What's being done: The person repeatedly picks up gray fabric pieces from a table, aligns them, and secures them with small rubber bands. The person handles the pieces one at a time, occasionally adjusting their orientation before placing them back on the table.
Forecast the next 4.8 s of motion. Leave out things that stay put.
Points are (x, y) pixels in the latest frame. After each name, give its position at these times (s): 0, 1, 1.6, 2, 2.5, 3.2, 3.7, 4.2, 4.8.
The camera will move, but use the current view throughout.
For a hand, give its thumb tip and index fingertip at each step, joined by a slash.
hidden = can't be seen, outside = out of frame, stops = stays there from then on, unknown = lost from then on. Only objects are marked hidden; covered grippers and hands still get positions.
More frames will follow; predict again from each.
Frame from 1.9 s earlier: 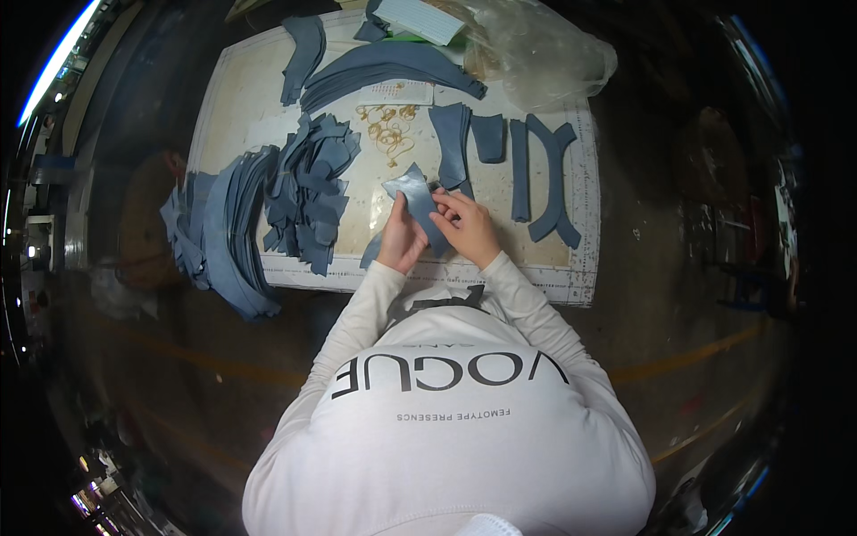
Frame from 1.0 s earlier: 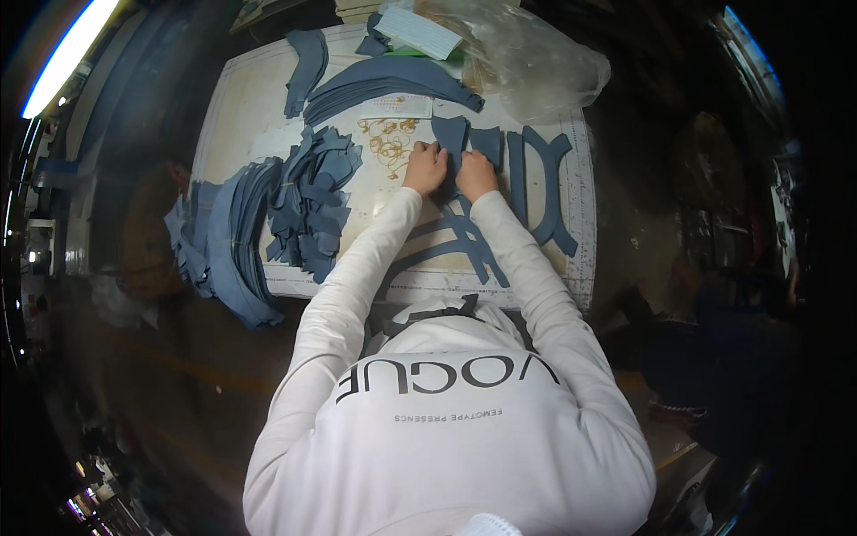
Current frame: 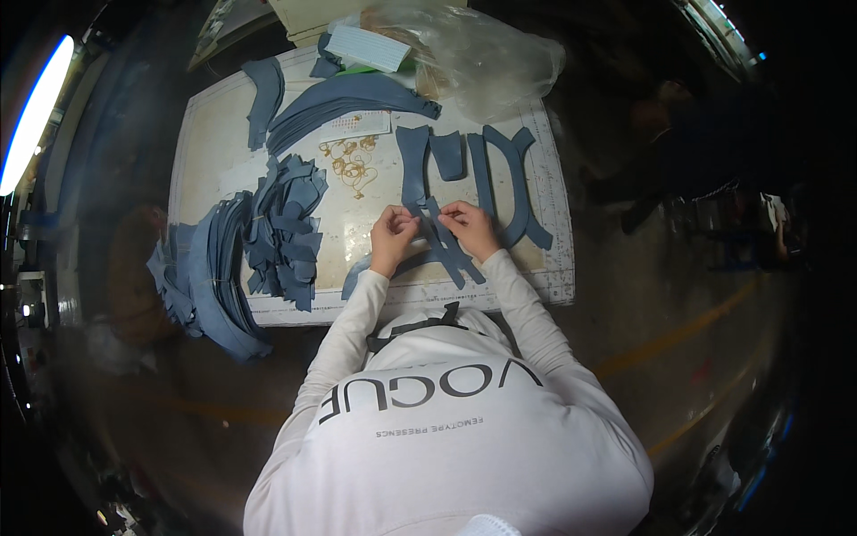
straight gray fabric strip: (441, 251) (487, 178) (482, 186) stops
straight gray fabric strip: (457, 251) (488, 173) (482, 192) (483, 185) stops
curved gray fabric strip: (393, 244) (393, 244) (393, 244) (393, 244) (376, 248) (348, 257) (358, 267) (356, 267) (382, 262)
curved gray fabric strip: (415, 260) (415, 260) (415, 260) (415, 260) (415, 260) (415, 260) (415, 260) (415, 260) (387, 264)
left hand: (417, 219)/(411, 212) (488, 203)/(499, 209) (438, 228)/(444, 227) (314, 269)/(318, 267) (376, 274)/(370, 259) (336, 249)/(334, 246) (345, 278)/(351, 278) (395, 288)/(409, 291) (392, 269)/(412, 268)
right hand: (439, 218)/(442, 214) (488, 135)/(490, 133) (473, 156)/(479, 133) (471, 169)/(477, 151) (453, 273)/(452, 259) (402, 231)/(396, 228) (399, 250)/(389, 243) (402, 251)/(392, 244) (404, 260)/(404, 251)

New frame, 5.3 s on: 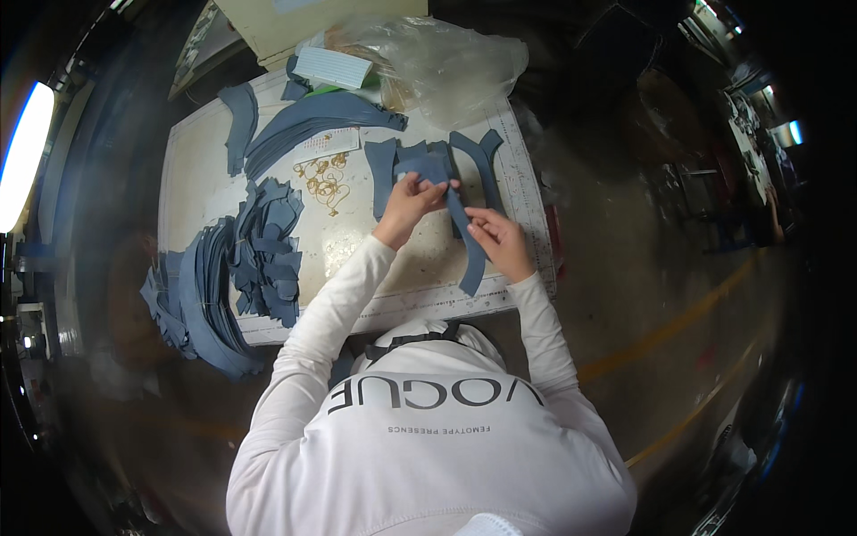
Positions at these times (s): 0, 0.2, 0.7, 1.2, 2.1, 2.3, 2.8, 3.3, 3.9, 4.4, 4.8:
curved gray fabric strip: (459, 217) (483, 162) (492, 186) stops
curved gray fabric strip: (465, 230) (487, 181) (489, 188) (489, 182) hidden hidden hidden hidden hidden hidden hidden
small yellow rubber band: hidden hidden hidden hidden hidden hidden (328, 254) (320, 265) (323, 282) (326, 244) (330, 213)
curved gray fabric strip: hidden hidden hidden hidden hidden hidden (316, 241) (321, 273) (328, 290) (274, 281) (301, 265)
left hand: (441, 186)/(426, 191) (464, 161)/(461, 155) (460, 239)/(466, 234) (381, 248)/(387, 242) (261, 234)/(242, 235) (251, 233)/(228, 235) (306, 247)/(309, 238) (289, 241)/(311, 233) (293, 260)/(310, 255) (233, 275)/(245, 269) (265, 251)/(281, 236)
right hand: (471, 228)/(466, 213) (493, 198)/(492, 184) (501, 212)/(505, 197) (497, 220)/(506, 193) (377, 230)/(367, 214) (352, 254)/(341, 242) (330, 264)/(322, 235) (324, 268)/(314, 254) (322, 284)/(322, 275) (350, 324)/(348, 316) (337, 247)/(332, 224)

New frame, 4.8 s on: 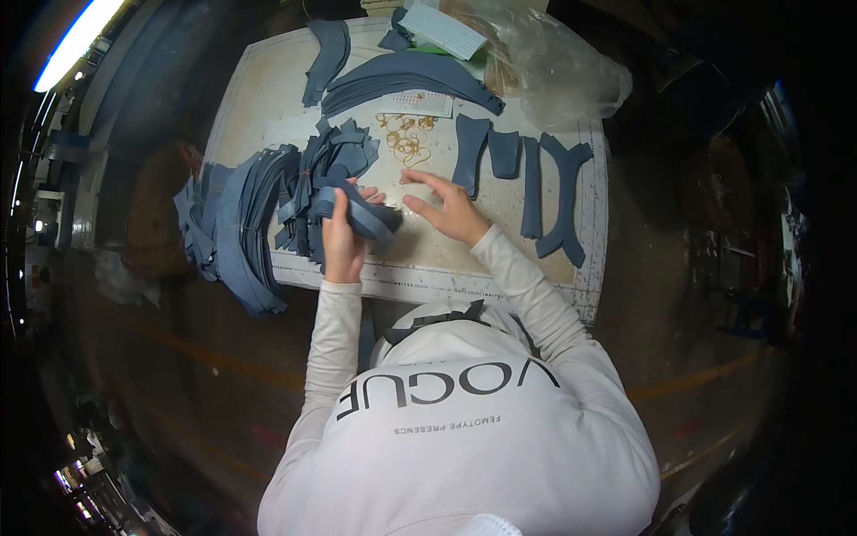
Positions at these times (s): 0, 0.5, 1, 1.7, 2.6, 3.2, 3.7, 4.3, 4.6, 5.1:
curved gray fabric strip: (362, 214) (456, 187) (445, 200) (407, 254) (429, 212) stops
curved gray fabric strip: hidden hidden hidden (418, 257) (435, 208) stops
flared gray fabric piece: hidden hidden hidden (436, 245) (438, 263) (439, 264) (442, 264) (442, 267) (441, 271) (389, 262)
left hand: (331, 189)/(349, 180) (420, 188)/(418, 172) (392, 207)/(392, 193) (384, 274)/(371, 269) (386, 268)/(386, 261) (409, 271)/(401, 256) (409, 281)/(401, 274) (384, 247)/(378, 245) (414, 272)/(415, 286) (388, 259)/(385, 250)
right hand: (409, 208)/(408, 183) (481, 207)/(490, 198) (471, 228)/(473, 218) (470, 266)/(477, 258) (477, 264)/(477, 258) (474, 272)/(477, 251) (471, 283)/(474, 267) (459, 282)/(463, 259) (458, 293)/(460, 273) (440, 252)/(435, 230)

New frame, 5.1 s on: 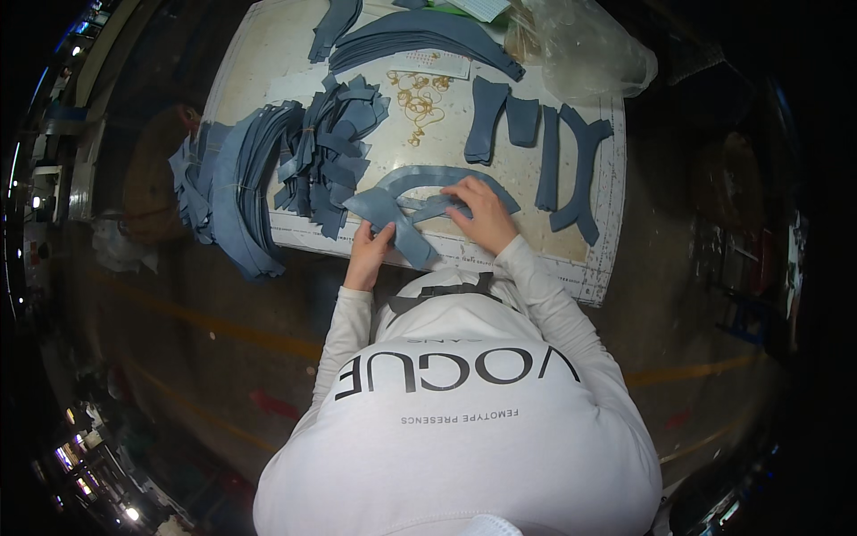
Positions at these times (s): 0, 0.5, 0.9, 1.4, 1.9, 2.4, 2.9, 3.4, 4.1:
flared gray fabric piece: (395, 225) (441, 210) (448, 209) (453, 212) (448, 207) (447, 206) (433, 212) (409, 205) (450, 179)
flared gray fabric piece: hidden hidden hidden hidden hidden hidden (458, 219) (441, 206) (425, 178)
short tapered gray fabric pieces: (370, 208) (415, 194) (414, 217) (405, 204) (387, 210) (397, 215) (396, 204) (378, 203) (400, 182)
left hand: (393, 223)/(391, 213) (422, 217)/(416, 196) (406, 206)/(402, 192) (418, 221)/(420, 206) (389, 212)/(394, 203) (392, 211)/(409, 205) (415, 210)/(416, 201) (401, 206)/(406, 193) (436, 188)/(431, 174)
right hand: (450, 218)/(446, 195) (464, 213)/(471, 210) (503, 210)/(506, 196) (457, 194)/(450, 179) (449, 206)/(459, 190) (447, 217)/(462, 209) (438, 208)/(439, 192) (447, 212)/(458, 205) (462, 185)/(463, 164)

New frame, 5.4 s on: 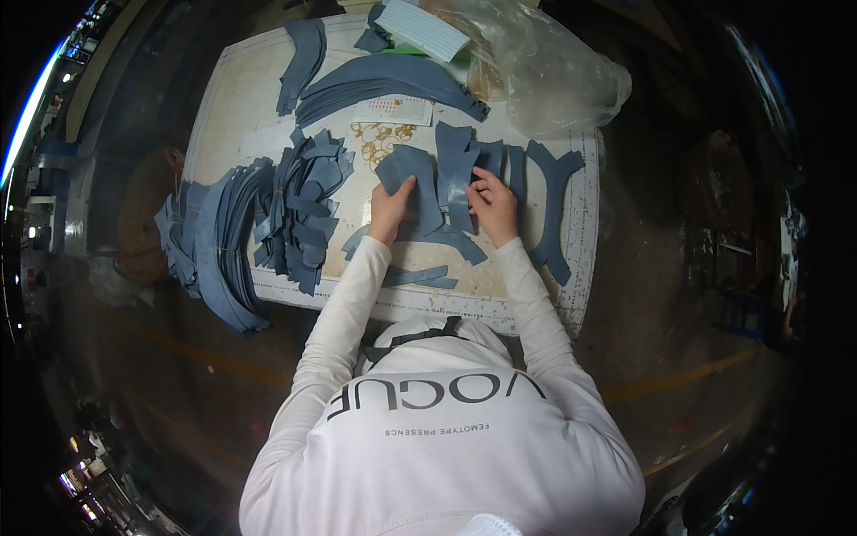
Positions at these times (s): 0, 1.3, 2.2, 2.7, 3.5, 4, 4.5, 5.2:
flared gray fabric piece: (420, 185) (410, 241) (449, 165) stops
short tapered gray fabric pieces: (395, 174) (370, 240) (382, 250) (388, 241) (402, 245) (469, 176) (487, 164) (485, 166)
straight gray fabric strip: (412, 276) (412, 276) (412, 276) (412, 276) (412, 276) (412, 276) (412, 276) (385, 285)
left hand: (415, 181)/(410, 178) (401, 245)/(399, 229) (385, 250)/(382, 239) (390, 243)/(389, 238) (387, 234)/(409, 230) (392, 241)/(404, 230) (332, 243)/(339, 232) (360, 289)/(353, 281)
right hand: (467, 190)/(472, 170) (430, 246)/(431, 231) (458, 164)/(468, 146) (462, 186)/(463, 179) (418, 243)/(417, 217) (480, 176)/(485, 171) (503, 170)/(508, 169) (444, 274)/(439, 260)

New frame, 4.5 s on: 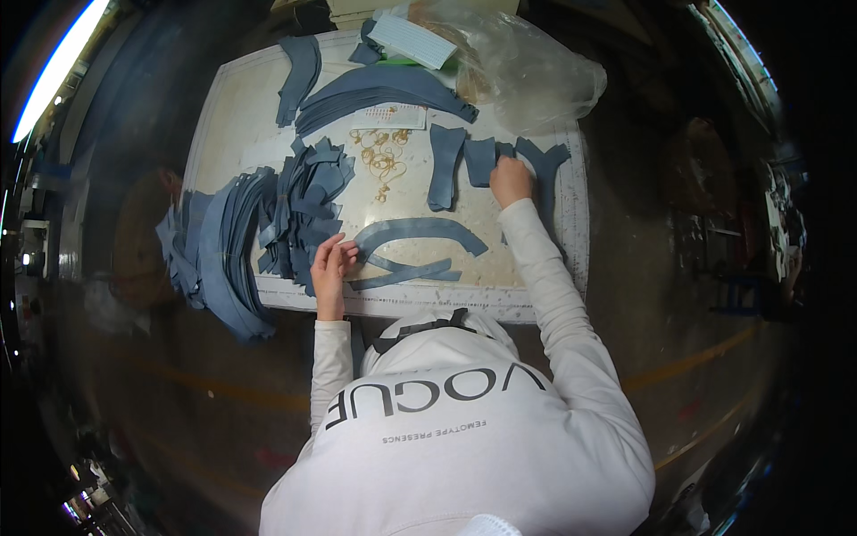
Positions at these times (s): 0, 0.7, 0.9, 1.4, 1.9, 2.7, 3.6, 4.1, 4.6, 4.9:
curved gray fabric strip: (419, 228) (419, 228) (419, 228) (419, 228) (419, 228) (419, 228) (419, 228) (419, 228) (411, 236) (415, 267)
straight gray fabric strip: (402, 275) (385, 279) (388, 278) (380, 280) (395, 242) (494, 173) (511, 191) stops
straight gray fabric strip: (418, 272) (418, 272) (418, 272) (408, 271) (419, 253) (496, 177) (511, 191) stops
left hand: (337, 244)/(342, 235) (365, 290)/(358, 283) (359, 297)/(351, 293) (345, 294)/(338, 292) (398, 231)/(394, 217) (484, 181)/(498, 194) (504, 253)/(506, 260) (348, 234)/(349, 230) (365, 266)/(353, 260) (350, 264)/(343, 260)
right hand: (494, 168)/(499, 167) (447, 269)/(441, 256) (460, 278)/(455, 258) (461, 274)/(464, 265) (439, 238)/(438, 225) (502, 147)/(505, 139) (511, 159)/(517, 146) (507, 220)/(513, 188) (467, 255)/(470, 227) (473, 256)/(476, 233)

